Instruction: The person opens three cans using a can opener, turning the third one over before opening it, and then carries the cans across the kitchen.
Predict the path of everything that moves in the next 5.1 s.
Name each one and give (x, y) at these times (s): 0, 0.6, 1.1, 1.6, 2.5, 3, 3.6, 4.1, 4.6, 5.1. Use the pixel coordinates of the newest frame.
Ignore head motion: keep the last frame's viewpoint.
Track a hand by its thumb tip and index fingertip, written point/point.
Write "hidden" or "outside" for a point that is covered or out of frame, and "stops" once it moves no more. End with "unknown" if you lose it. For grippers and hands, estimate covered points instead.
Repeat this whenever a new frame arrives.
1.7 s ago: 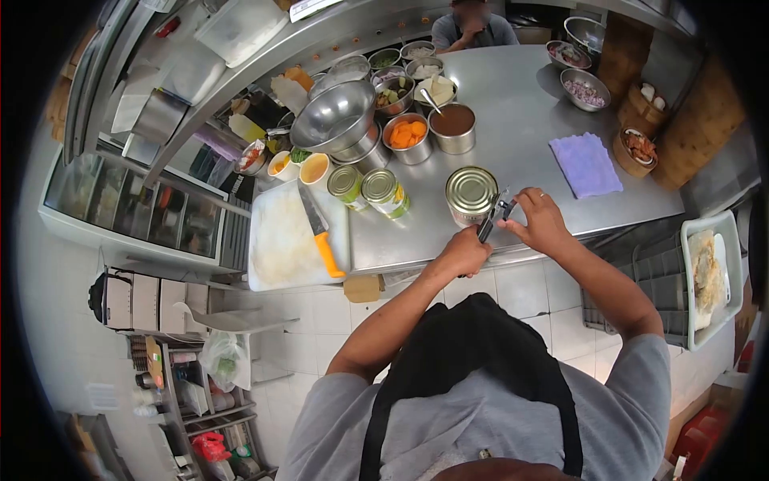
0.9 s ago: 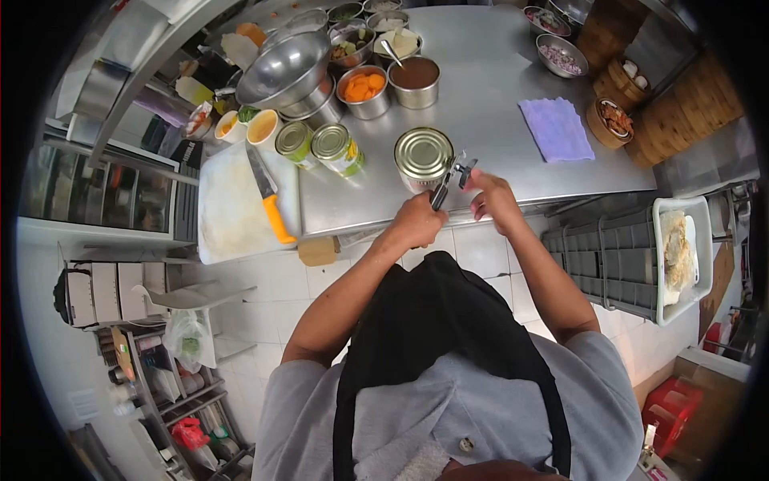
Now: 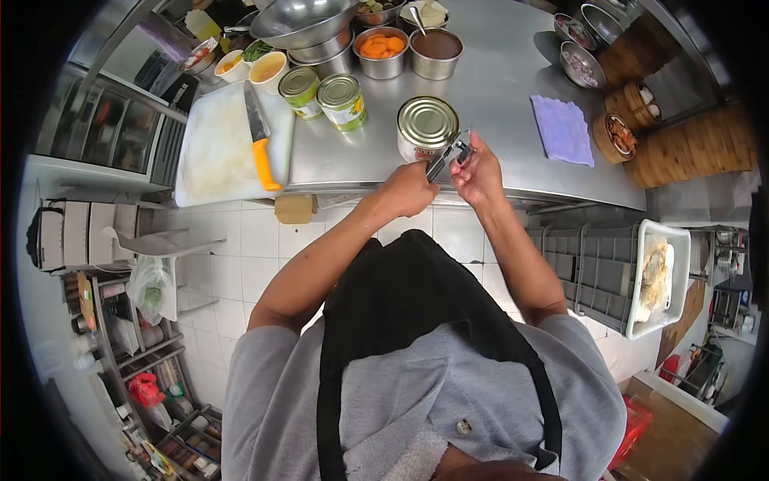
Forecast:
black-handled can opener: (445, 158) (448, 146) (441, 157) (451, 149) (440, 153) (441, 152) (439, 155) (436, 158) (436, 160) (369, 161)
left hand: (435, 181)/(428, 181) (441, 175)/(429, 181) (426, 183)/(417, 184) (440, 177)/(430, 184) (432, 178)/(424, 180) (427, 181)/(420, 182) (422, 181)/(416, 181) (420, 181)/(414, 181) (418, 179)/(408, 160) (344, 158)/(350, 148)
right hand: (477, 126)/(462, 148) (463, 149)/(475, 129) (480, 130)/(459, 150) (474, 153)/(482, 130) (473, 147)/(479, 144) (451, 147)/(468, 146) (452, 161)/(471, 138) (451, 137)/(456, 157) (479, 157)/(453, 178) (476, 215)/(465, 228)

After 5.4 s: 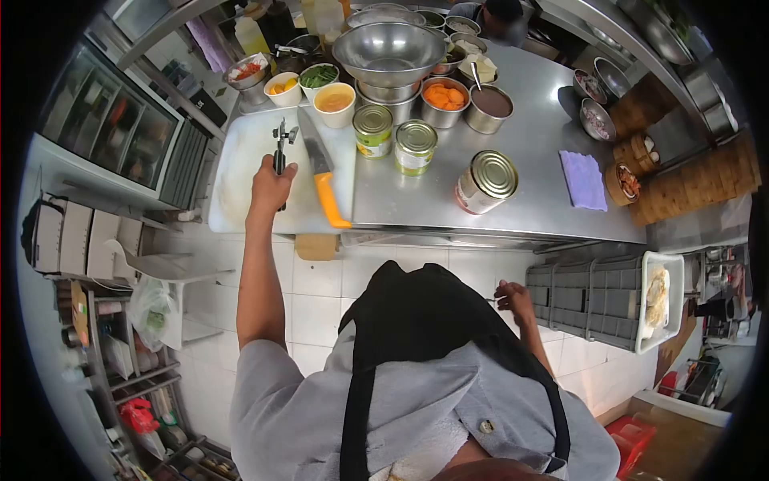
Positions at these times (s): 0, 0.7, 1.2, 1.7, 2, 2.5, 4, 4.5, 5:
small can with green label: (373, 131) (378, 122) (263, 137) (130, 214) (124, 191) (130, 130) outside outside outside
can with green, white and yellow label: (415, 147) (417, 143) (405, 147) (194, 194) (161, 165) (168, 85) outside outside hidden
left hand: (297, 165)/(282, 166) (386, 133)/(368, 91) (272, 150)/(256, 95) (133, 220)/(126, 190) (127, 192)/(118, 177) (133, 130)/(125, 124) outside outside (220, 5)/(227, 5)
right hand: (502, 278)/(498, 288) (397, 160)/(434, 114) (375, 148)/(414, 116) (159, 210)/(175, 156) (134, 177)/(150, 139) (150, 89)/(163, 63) outside outside (230, 25)/(233, 31)

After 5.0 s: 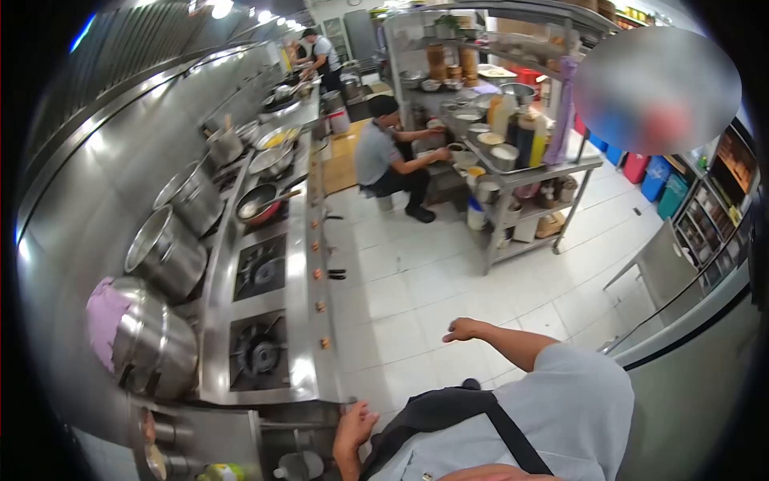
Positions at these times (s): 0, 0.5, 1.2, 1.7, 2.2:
left hand: (377, 409)/(367, 398) (446, 354)/(439, 353) (550, 224)/(544, 229) (609, 185)/(607, 187) (569, 131)/(567, 123)
right hand: (442, 339)/(452, 331) (568, 340)/(565, 350) (613, 291)/(608, 300) (644, 201)/(641, 208) (633, 194)/(632, 198)

